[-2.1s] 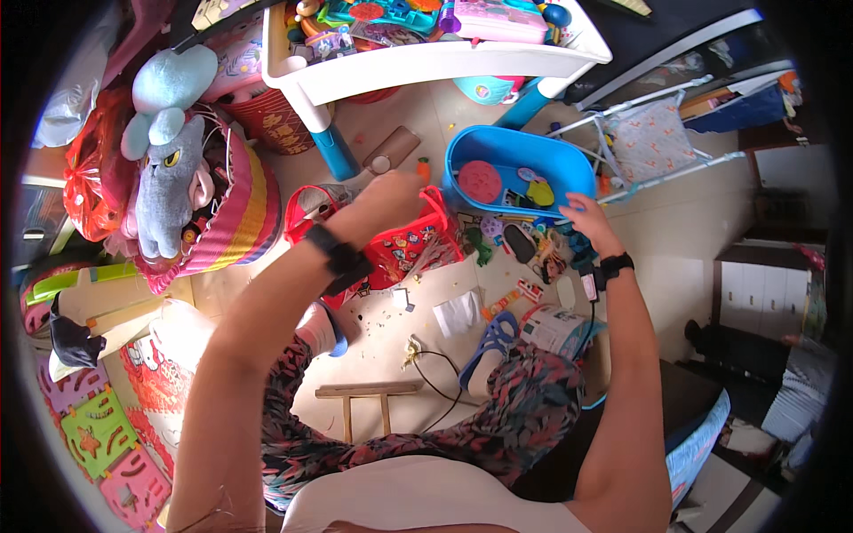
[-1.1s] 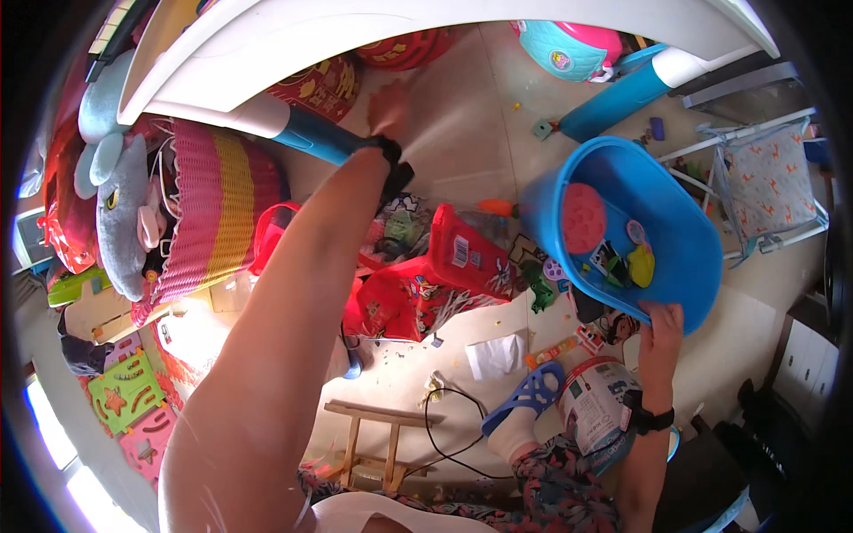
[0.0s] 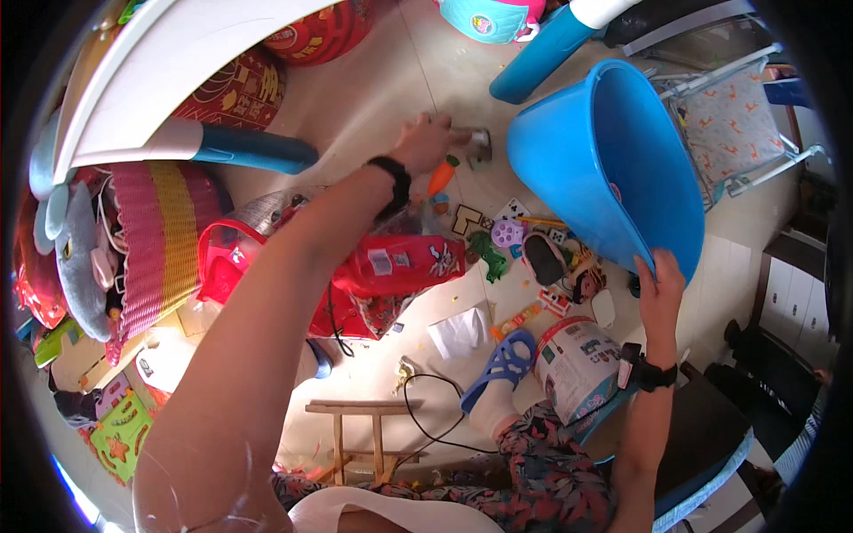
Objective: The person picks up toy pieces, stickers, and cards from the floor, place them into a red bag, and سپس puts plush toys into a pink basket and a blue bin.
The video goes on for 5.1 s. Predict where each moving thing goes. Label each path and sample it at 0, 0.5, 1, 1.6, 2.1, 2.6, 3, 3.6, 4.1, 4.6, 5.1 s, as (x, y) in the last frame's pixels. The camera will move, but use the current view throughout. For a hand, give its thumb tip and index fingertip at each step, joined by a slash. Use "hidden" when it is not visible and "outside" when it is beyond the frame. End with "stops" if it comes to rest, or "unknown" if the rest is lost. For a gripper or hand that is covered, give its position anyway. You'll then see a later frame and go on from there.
blue plastic tub: (610, 173) (583, 167) (474, 127) (361, 64) (339, 102) stops
red cartoon-print bag: (360, 273) (323, 324) (325, 337) (325, 337) (325, 337) (323, 325) (283, 233) (298, 212) stops
brownish phone case: (456, 137) (451, 299) (404, 213) stops
orange toy carrot: (443, 175) (443, 237) (442, 300) stops
dark green plastic toy: (488, 255) (500, 314) stops
small light green curved toy: hidden hidden hidden hidden hidden hidden (420, 281) (420, 281) (420, 281) (364, 305) (470, 308)
left hand: (441, 143)/(468, 135) (441, 283)/(460, 276) (373, 194)/(384, 169) (354, 106)/(336, 98) (281, 299)/(231, 234) (159, 264)/(165, 260) (174, 285)/(172, 279) (366, 333)/(367, 329) (414, 277)/(412, 270) (369, 305)/(364, 293) (470, 307)/(463, 287)
right hand: (644, 254)/(650, 255) (619, 252)/(619, 241) (546, 207)/(539, 199) (442, 64)/(428, 47) (406, 377)/(393, 302) (512, 305)/(504, 318) (432, 134)/(411, 89) (576, 254)/(552, 229) (500, 288)/(495, 279) (564, 280)/(559, 270) (511, 297)/(505, 291)

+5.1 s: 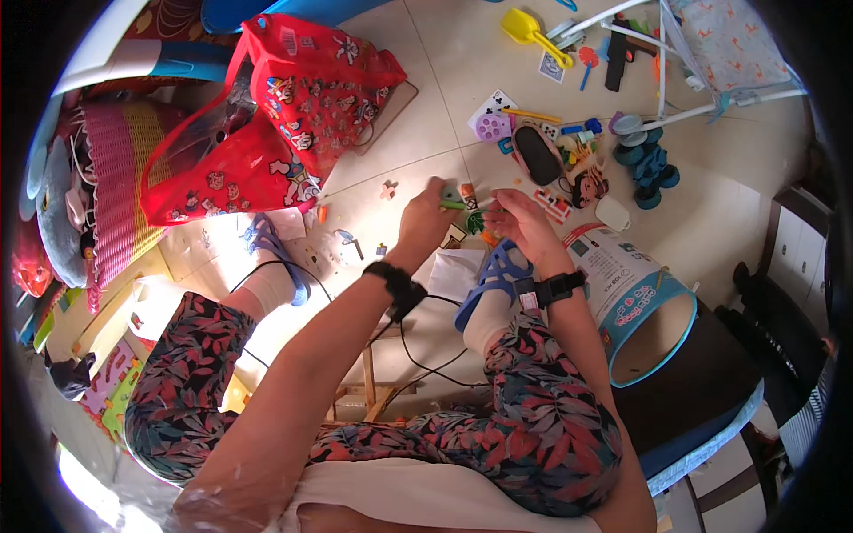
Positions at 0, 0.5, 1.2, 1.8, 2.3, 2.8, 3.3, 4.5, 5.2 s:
orange toy carrot: (424, 200) (424, 200) (424, 200) (424, 200) (408, 193) (428, 223) (340, 181) (236, 444) (182, 237)
dark green plastic toy: (476, 221) (488, 213) (488, 209) (518, 207) (525, 206) (522, 206) (604, 146) (246, 411) (200, 248)
small light green curved toy: (453, 204) (528, 231) (512, 216) (508, 227) hidden hidden hidden hidden hidden
small blue and orange toy: (424, 219) (424, 219) (424, 219) (424, 219) (424, 219) (404, 214) (368, 205) hidden hidden
left hand: (457, 210)/(448, 188) (474, 213)/(471, 182) (497, 231)/(480, 194) (465, 211)/(457, 190) (414, 198)/(413, 185) (421, 228)/(428, 213) (385, 190)/(383, 165) (153, 427)/(215, 353) (199, 217)/(221, 193)
right hand: (500, 196)/(494, 191) (529, 218)/(530, 214) (512, 194)/(497, 198) (516, 198)/(502, 191) (526, 200)/(514, 188) (522, 200)/(510, 190) (603, 133)/(581, 123) (228, 365)/(226, 317) (148, 243)/(162, 171)

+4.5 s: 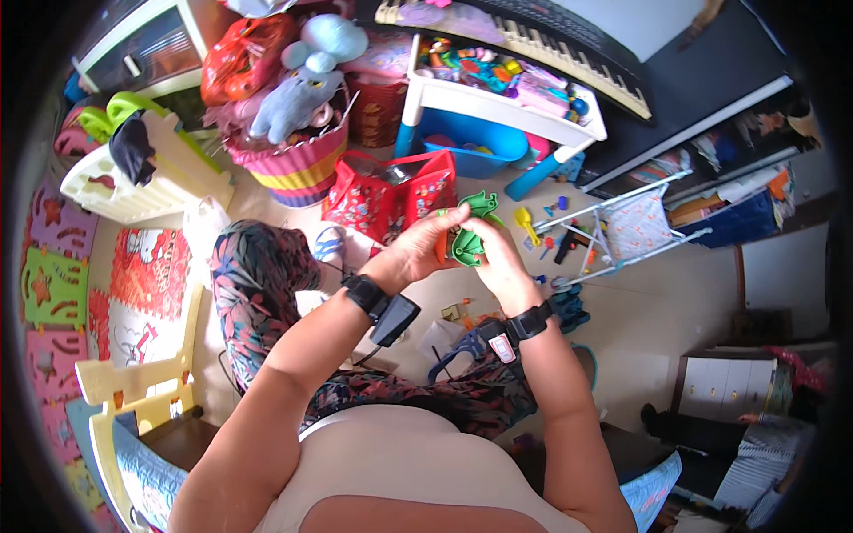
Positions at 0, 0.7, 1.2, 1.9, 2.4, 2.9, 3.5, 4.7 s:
red cartoon-print bag: (391, 195) (391, 195) (395, 201) (394, 222) (390, 229) (409, 200) stops
orange toy carrot: (443, 244) (405, 192) (373, 144) hidden hidden hidden hidden hidden
dark green plastic toy: (472, 229) (425, 204) (392, 153) (367, 192) hidden hidden hidden hidden
left hand: (461, 203)/(479, 212) (422, 197)/(428, 199) (390, 150)/(386, 149) (364, 200)/(354, 186) (354, 226)/(340, 212) (346, 177)/(328, 162) (376, 261)/(376, 262) (420, 276)/(417, 269)
right hand: (468, 221)/(460, 217) (437, 183)/(438, 173) (420, 182)/(421, 160) (463, 225)/(460, 230) (458, 243)/(456, 220) (497, 191)/(502, 179) (524, 190)/(510, 186) (548, 223)/(536, 217)

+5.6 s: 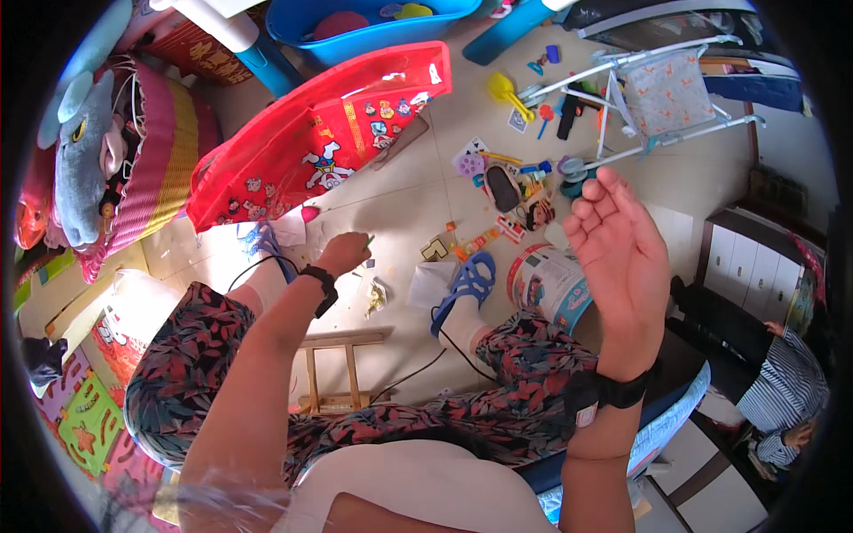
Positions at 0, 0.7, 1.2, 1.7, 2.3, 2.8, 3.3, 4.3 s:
red cartoon-print bag: (320, 136) (320, 136) (320, 136) (328, 122) (315, 142) (342, 178) stops
cream and black flat piece: (435, 249) (439, 244) (418, 143) (290, 86) hidden hidden hidden hidden
small green stick toy: (368, 240) (397, 226) (440, 206) hidden hidden hidden hidden hidden
left hand: (364, 247)/(363, 242) (437, 251)/(427, 236) (433, 143)/(428, 156) (301, 84)/(285, 79) (311, 157)/(308, 148) (227, 75)/(236, 54) unknown
right hand: (626, 191)/(602, 171) (669, 230)/(652, 208) (669, 219)/(654, 201) (666, 192)/(653, 174) (654, 169)/(637, 154) (675, 167)/(663, 157) (694, 154)/(682, 148) (554, 467)/(546, 439)

